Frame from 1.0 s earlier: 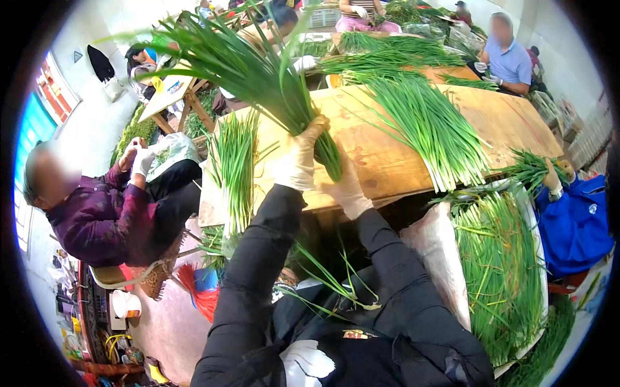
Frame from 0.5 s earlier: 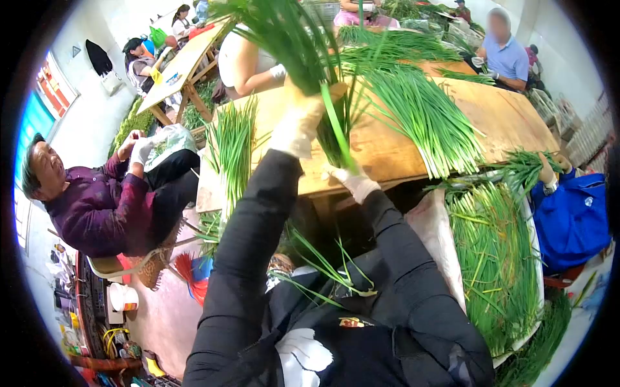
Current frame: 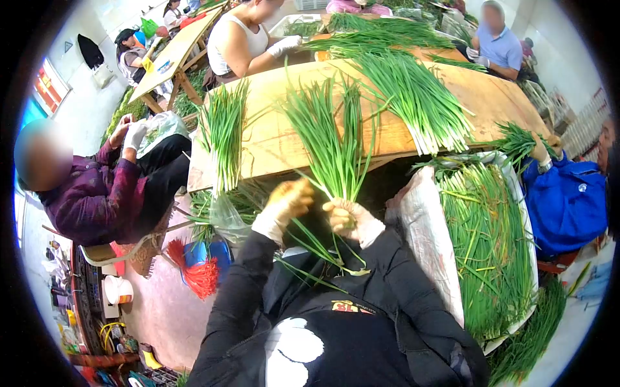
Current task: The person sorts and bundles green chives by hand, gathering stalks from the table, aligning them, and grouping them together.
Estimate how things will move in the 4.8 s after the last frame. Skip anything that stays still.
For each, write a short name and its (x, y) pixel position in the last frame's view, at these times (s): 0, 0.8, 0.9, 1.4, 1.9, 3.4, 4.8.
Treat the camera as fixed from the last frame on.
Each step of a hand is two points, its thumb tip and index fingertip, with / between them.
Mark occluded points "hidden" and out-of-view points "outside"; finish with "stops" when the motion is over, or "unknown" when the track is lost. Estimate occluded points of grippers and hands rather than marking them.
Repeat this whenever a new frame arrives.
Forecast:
bunch of green chives: (336, 155) (293, 194) (287, 201) (293, 221) (291, 219) (325, 163) (359, 214)
left hand: (299, 178)/(306, 183) (304, 222)/(321, 217) (296, 230)/(313, 226) (291, 267)/(312, 263) (288, 261)/(308, 257) (328, 193)/(325, 191) (378, 303)/(396, 274)
right hand: (339, 199)/(327, 209) (333, 268)/(333, 275) (336, 266)/(336, 272) (341, 152)/(344, 169) (360, 149)/(359, 165) (337, 216)/(325, 222) (423, 263)/(424, 264)

